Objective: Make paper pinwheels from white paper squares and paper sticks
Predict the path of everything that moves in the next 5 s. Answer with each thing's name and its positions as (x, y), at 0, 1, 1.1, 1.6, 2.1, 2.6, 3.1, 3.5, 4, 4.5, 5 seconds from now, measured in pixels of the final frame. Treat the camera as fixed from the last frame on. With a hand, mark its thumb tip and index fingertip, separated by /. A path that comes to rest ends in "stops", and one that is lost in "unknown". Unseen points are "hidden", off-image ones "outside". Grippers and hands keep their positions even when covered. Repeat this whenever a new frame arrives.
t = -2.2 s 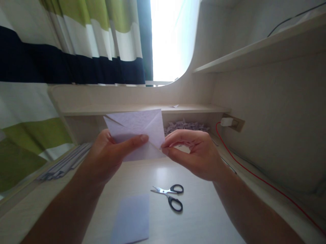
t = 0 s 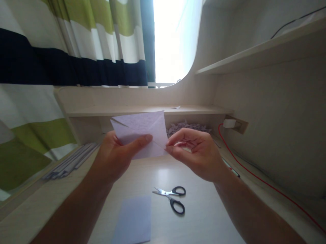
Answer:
white paper square with diagonal slits: (145, 134) (146, 135) (146, 135) (157, 149) (155, 135) (149, 136) stops
left hand: (155, 138)/(150, 132) (156, 139)/(152, 134) (156, 139)/(152, 133) (160, 154)/(159, 152) (158, 138)/(155, 132) (156, 141)/(154, 137) (155, 140)/(152, 138) stops
right hand: (167, 149)/(167, 149) (166, 148)/(166, 145) (166, 149)/(166, 145) (170, 143)/(179, 139) (168, 144)/(175, 140) (174, 151)/(167, 147) (168, 155)/(166, 153) (168, 151)/(167, 149) (168, 155)/(166, 152) stops

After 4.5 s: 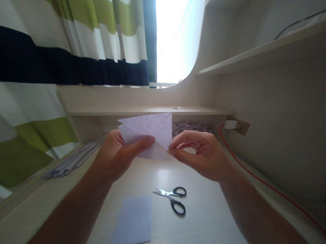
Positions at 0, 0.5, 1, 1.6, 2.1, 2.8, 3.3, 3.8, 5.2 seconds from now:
right hand: (171, 151)/(169, 151) (170, 153)/(169, 152) (170, 152)/(170, 150) (174, 155)/(170, 149) (171, 152)/(169, 151) (171, 152)/(169, 151) (172, 152)/(169, 149) (173, 150)/(171, 145) (176, 156)/(173, 155)

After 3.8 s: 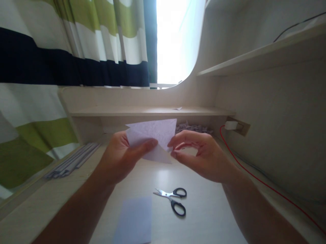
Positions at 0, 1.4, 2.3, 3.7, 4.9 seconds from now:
white paper square with diagonal slits: (154, 138) (153, 137) (151, 138) (153, 169) (140, 170)
black-handled scissors: (169, 195) (169, 195) (169, 195) (170, 188) (180, 194)
left hand: (159, 142)/(157, 143) (159, 140)/(158, 136) (160, 141)/(158, 137) (159, 172)/(158, 169) (147, 171)/(147, 168)
right hand: (173, 151)/(171, 147) (176, 157)/(173, 156) (174, 152)/(175, 148) (178, 199)/(173, 183) (186, 203)/(191, 204)

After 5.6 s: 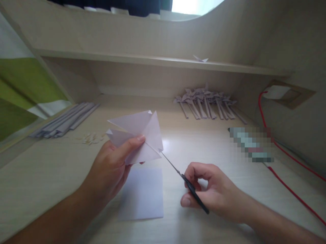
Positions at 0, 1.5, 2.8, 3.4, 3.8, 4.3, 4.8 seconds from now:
white paper square with diagonal slits: (140, 136) (162, 166) (161, 158) (132, 135) (132, 136) (133, 136) (135, 135)
black-handled scissors: (183, 177) (205, 143) (198, 157) (178, 169) (177, 171) (178, 172) (185, 163)
left hand: (148, 136)/(147, 134) (165, 168)/(163, 172) (171, 160)/(167, 164) (141, 134)/(139, 129) (142, 136)/(140, 130) (141, 136)/(140, 129) (146, 139)/(143, 132)
right hand: (179, 205)/(193, 193) (186, 163)/(192, 159) (178, 169)/(188, 165) (170, 187)/(181, 181) (169, 188)/(183, 184) (170, 187)/(186, 185) (176, 175)/(190, 173)

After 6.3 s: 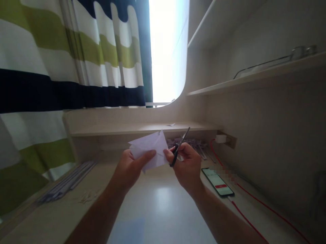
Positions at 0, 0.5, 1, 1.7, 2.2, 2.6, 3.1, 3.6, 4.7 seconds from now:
white paper square with diagonal slits: (151, 150) (151, 154) (148, 153) (125, 143) (127, 144) (128, 144) (127, 144) (127, 143) (153, 151)
black-handled scissors: (179, 146) (178, 148) (177, 147) (169, 168) (170, 169) (169, 169) (169, 168) (170, 171) (180, 145)
left hand: (156, 151)/(156, 149) (156, 155)/(156, 156) (153, 154)/(152, 152) (132, 142)/(128, 130) (133, 143)/(131, 139) (134, 143)/(132, 140) (133, 143)/(131, 141) (132, 142)/(130, 140) (152, 151)/(153, 149)
right hand: (165, 150)/(170, 153) (162, 157)/(170, 158) (160, 159)/(169, 159) (166, 190)/(171, 185) (165, 190)/(174, 184) (165, 189)/(175, 184) (166, 189)/(176, 184) (169, 189)/(183, 184) (164, 158)/(169, 158)

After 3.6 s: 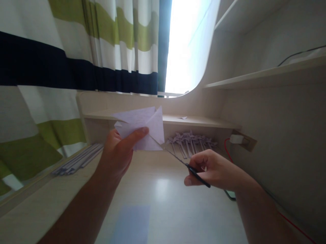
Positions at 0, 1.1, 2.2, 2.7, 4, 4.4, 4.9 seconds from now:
white paper square with diagonal slits: (143, 128) (170, 142) (141, 124) (144, 125) (143, 125) (147, 129) (168, 164)
black-handled scissors: (185, 165) (202, 139) (183, 161) (181, 161) (181, 160) (193, 143) (201, 142)
left hand: (149, 128)/(147, 126) (171, 141)/(170, 139) (152, 127)/(148, 125) (154, 129)/(151, 127) (154, 129)/(150, 127) (156, 134)/(154, 133) (170, 164)/(167, 170)
right hand: (184, 185)/(199, 181) (182, 150)/(187, 151) (177, 177)/(181, 177) (174, 176)/(182, 177) (174, 175)/(187, 178) (182, 157)/(188, 158) (186, 158)/(188, 159)

